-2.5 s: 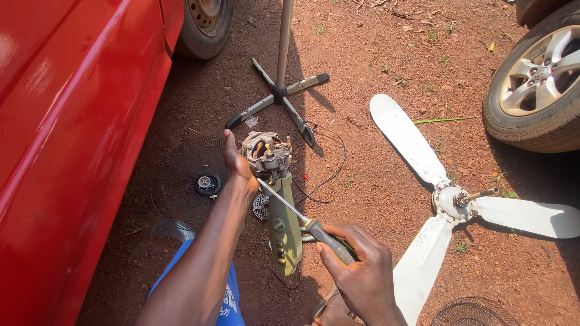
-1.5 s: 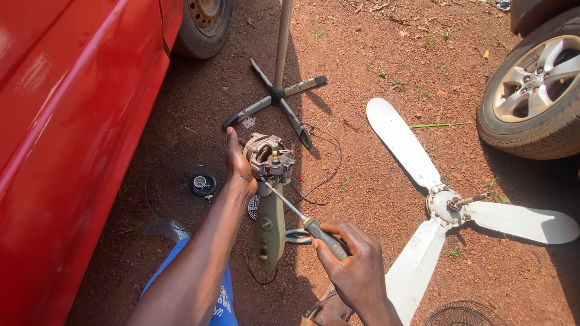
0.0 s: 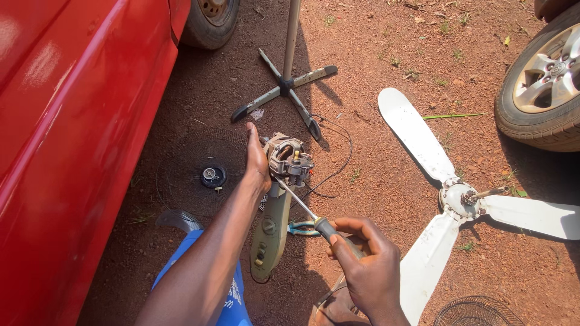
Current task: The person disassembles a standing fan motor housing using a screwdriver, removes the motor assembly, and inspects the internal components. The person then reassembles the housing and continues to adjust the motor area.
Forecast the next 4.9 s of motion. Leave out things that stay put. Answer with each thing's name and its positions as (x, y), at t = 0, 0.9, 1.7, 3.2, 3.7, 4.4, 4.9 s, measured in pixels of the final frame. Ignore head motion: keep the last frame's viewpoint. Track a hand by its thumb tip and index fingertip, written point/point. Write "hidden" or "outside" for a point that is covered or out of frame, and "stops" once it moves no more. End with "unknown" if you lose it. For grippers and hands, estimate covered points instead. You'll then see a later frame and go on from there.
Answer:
fan motor with olive green control housing: (279, 194) (294, 206) (289, 183) (301, 193) (296, 195) (296, 196) (290, 194)
screwdriver with gray and yellow handle: (320, 222) (321, 186) (350, 172) (363, 171) (366, 177) (372, 181) (364, 179)
left hand: (247, 126)/(275, 136) (284, 134)/(303, 147) (278, 122)/(286, 129) (287, 131)/(298, 144) (285, 126)/(298, 144) (282, 137)/(288, 146) (279, 137)/(288, 144)
right hand: (335, 237)/(334, 224) (317, 196)/(337, 177) (373, 177)/(369, 173) (392, 178)/(394, 166) (399, 179)/(398, 172) (404, 171)/(404, 176) (399, 174)/(400, 171)

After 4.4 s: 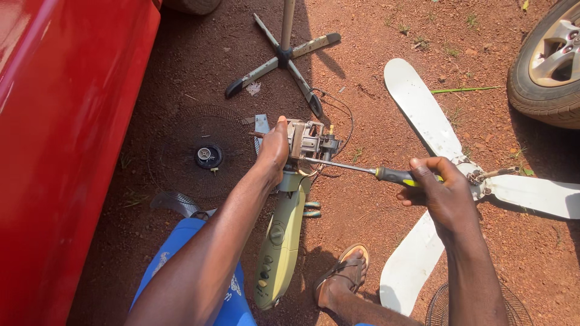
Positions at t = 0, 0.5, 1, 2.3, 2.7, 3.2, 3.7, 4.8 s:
fan motor with olive green control housing: (295, 184) (288, 182) (289, 181) (289, 180) (287, 179) (288, 179) (288, 178) (269, 176)
screwdriver with gray and yellow handle: (377, 173) (369, 171) (370, 170) (369, 171) (368, 169) (371, 168) (371, 170) (347, 157)
left hand: (280, 120)/(286, 129) (276, 121)/(287, 127) (275, 120)/(284, 130) (274, 119)/(275, 126) (274, 119)/(277, 124) (274, 117)/(276, 124) (273, 117)/(274, 122) (250, 111)/(270, 121)
right hand: (414, 165)/(413, 169) (408, 169)/(409, 164) (402, 172)/(406, 170) (407, 171)/(411, 160) (406, 176)/(410, 164) (406, 180)/(412, 166) (409, 170)/(410, 165) (384, 161)/(391, 154)

